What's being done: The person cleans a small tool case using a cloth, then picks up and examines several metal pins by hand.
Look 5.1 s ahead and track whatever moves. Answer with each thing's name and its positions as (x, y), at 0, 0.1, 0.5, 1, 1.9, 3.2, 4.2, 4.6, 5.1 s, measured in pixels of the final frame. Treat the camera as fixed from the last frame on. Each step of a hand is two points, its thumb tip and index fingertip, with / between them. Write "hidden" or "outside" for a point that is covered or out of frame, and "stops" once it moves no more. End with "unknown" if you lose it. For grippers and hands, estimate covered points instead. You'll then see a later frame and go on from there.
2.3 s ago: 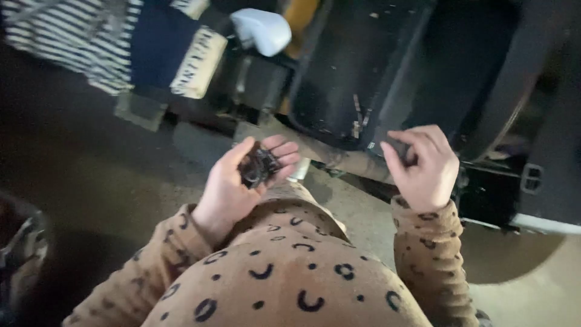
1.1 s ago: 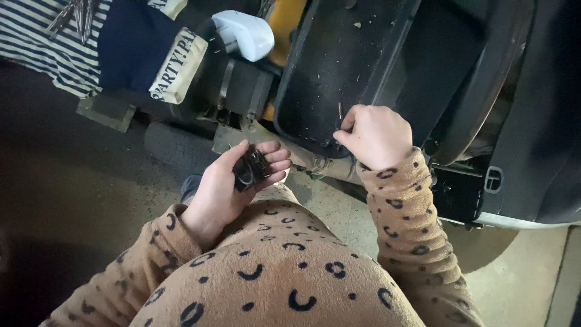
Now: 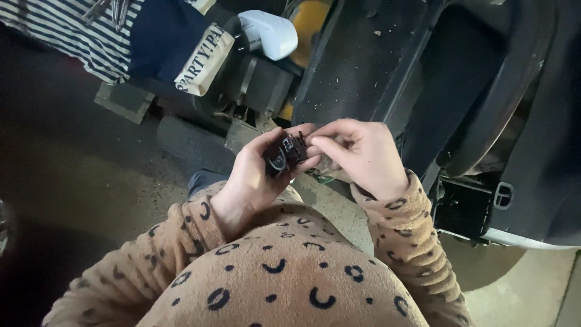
handful of small dark metal parts: (286, 153) (287, 155) (282, 156) (279, 157) (281, 161) (278, 173) (295, 158) (291, 158) (263, 150)
copper-colored pin: hidden hidden hidden hidden (394, 108) (294, 167) (309, 152) (306, 152) (276, 143)
silver drill bit: hidden hidden hidden hidden hidden hidden (343, 123) (347, 113) (345, 109)
left hand: (278, 130)/(307, 129) (281, 132)/(312, 131) (278, 131)/(311, 129) (273, 132)/(305, 131) (277, 136)/(308, 135) (274, 151)/(301, 153) (290, 139)/(312, 144) (287, 138)/(309, 142) (261, 133)/(286, 135)
right hand: (317, 139)/(313, 137) (324, 138)/(320, 136) (383, 115)/(387, 110) (358, 121)/(360, 118) (389, 116)/(384, 117) (360, 148)/(358, 135) (344, 116)/(351, 114) (348, 118)/(358, 108) (350, 116)/(351, 116)

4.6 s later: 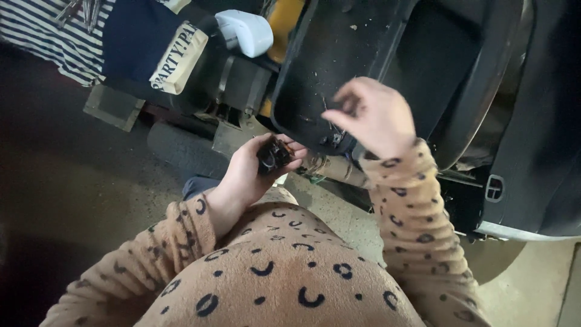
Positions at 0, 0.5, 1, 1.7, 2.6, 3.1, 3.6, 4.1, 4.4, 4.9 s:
handful of small dark metal parts: (274, 156) (245, 149) (117, 129) (32, 95) (192, 139) (186, 138) (265, 138) (266, 152) (242, 154) (253, 165)
copper-colored pin: (288, 149) (257, 141) (135, 119) hidden (212, 130) (208, 130) (283, 132) (284, 147) hidden hidden
silver drill bit: (326, 107) (325, 105) (183, 39) hidden hidden hidden hidden hidden hidden hidden
thin silver pin: hidden hidden hidden hidden hidden (330, 133) (311, 136) (296, 144) (266, 140) (276, 153)
left hand: (269, 136)/(291, 140) (242, 131)/(268, 133) (112, 98)/(159, 106) (49, 106)/(72, 74) (184, 109)/(231, 123) (185, 114)/(224, 118) (265, 108)/(297, 121) (268, 123)/(300, 137) (239, 127)/(266, 136) (252, 141)/(278, 149)
right hand: (327, 112)/(336, 102) (329, 111)/(331, 112) (179, 38)/(190, 45) (127, 43)/(137, 49) (338, 126)/(354, 113) (333, 123)/(335, 125) (318, 135)/(322, 131) (305, 135)/(307, 129) (380, 125)/(390, 108) (332, 143)/(330, 136)

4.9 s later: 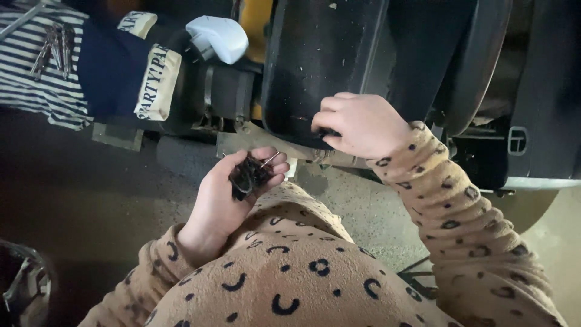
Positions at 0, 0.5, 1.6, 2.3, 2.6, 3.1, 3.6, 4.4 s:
handful of small dark metal parts: (250, 176) (254, 174) (263, 164) (245, 171) (254, 162) (248, 175) (253, 174) (268, 170)
thin silver pin: (271, 160) (273, 157) (278, 150) (262, 154) (269, 142) (269, 149) (268, 154) (285, 152)
left hand: (244, 153)/(272, 155) (247, 155)/(273, 153) (260, 146)/(280, 143) (239, 150)/(268, 145) (241, 141)/(273, 133) (266, 158)/(264, 141) (243, 152)/(268, 149) (264, 149)/(289, 143)
right hand: (326, 137)/(324, 130) (325, 143)/(322, 129) (296, 118)/(301, 114) (301, 118)/(311, 113) (301, 115)/(312, 112) (263, 168)/(255, 162) (358, 120)/(357, 114) (308, 152)/(308, 145)

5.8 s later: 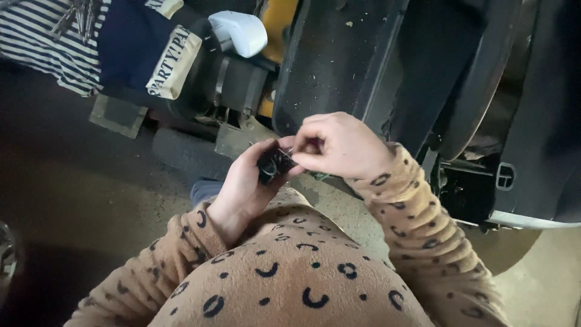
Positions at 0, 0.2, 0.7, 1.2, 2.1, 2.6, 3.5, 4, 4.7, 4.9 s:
handful of small dark metal parts: (275, 163) (274, 167) (279, 166) (280, 165) (273, 162) (273, 162) (274, 164) (288, 173) (293, 175) (296, 175)
thin silver pin: hidden (292, 151) (297, 152) (298, 152) (290, 150) (291, 150) (292, 152) (300, 155) (312, 160) (315, 161)
small square metal clip: (337, 137) (337, 137) (337, 137) (338, 130) (276, 148) (276, 149) (278, 152) (296, 157) (298, 159) (301, 159)
left hand: (270, 141)/(290, 140) (272, 144)/(294, 145) (277, 146)/(299, 147) (277, 146)/(298, 148) (271, 141)/(290, 147) (270, 142)/(290, 147) (273, 146)/(293, 149) (314, 181)/(310, 157) (295, 157)/(311, 160) (295, 155)/(313, 160)
right hand: (295, 155)/(300, 153) (343, 119)/(345, 115) (334, 140)/(346, 134) (341, 128)/(345, 129) (349, 140)/(351, 138) (348, 130)/(345, 135) (335, 112)/(342, 110) (315, 169)/(321, 166) (393, 135)/(392, 138) (419, 140)/(415, 141)

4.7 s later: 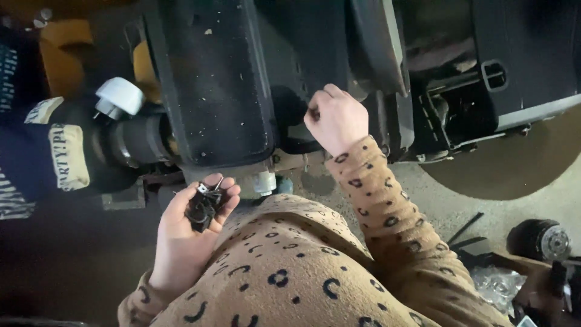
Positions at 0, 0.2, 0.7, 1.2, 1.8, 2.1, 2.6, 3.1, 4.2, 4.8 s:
handful of small dark metal parts: (204, 205) (203, 206) (212, 198) (205, 195) (127, 219) (29, 247) outside outside outside outside
thin silver pin: (219, 183) (219, 183) (227, 175) (158, 193) (75, 215) (34, 226) outside outside outside outside
small square metal clip: (202, 189) (201, 188) (210, 179) hidden hidden hidden hidden hidden hidden hidden
left hand: (195, 190)/(220, 182) (191, 189)/(219, 182) (215, 185)/(229, 172) (224, 195)/(224, 178) (111, 201)/(136, 189) (5, 231)/(39, 214) outside outside outside outside
right hand: (311, 110)/(313, 112) (323, 106)/(321, 109) (285, 133)/(296, 131) (286, 131)/(301, 134) (152, 180)/(164, 178) outside/(7, 213) outside outside outside outside

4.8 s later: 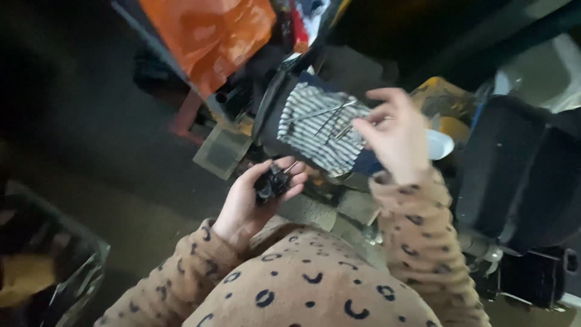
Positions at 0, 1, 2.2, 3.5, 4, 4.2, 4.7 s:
handful of small dark metal parts: (271, 183) (297, 172) (254, 302) outside outside outside outside
thin silver pin: (291, 166) (315, 151) (259, 277) hidden hidden hidden hidden
small square metal clip: hidden (300, 158) (247, 292) hidden hidden hidden hidden
dark wire and ring scraps: hidden hidden hidden outside (8, 183) outside outside
left hand: (271, 161)/(292, 160) (293, 150)/(317, 143) (225, 299)/(253, 264) outside outside outside outside
right hand: (356, 124)/(369, 92) (290, 190)/(296, 176) outside outside outside/(12, 182) outside outside

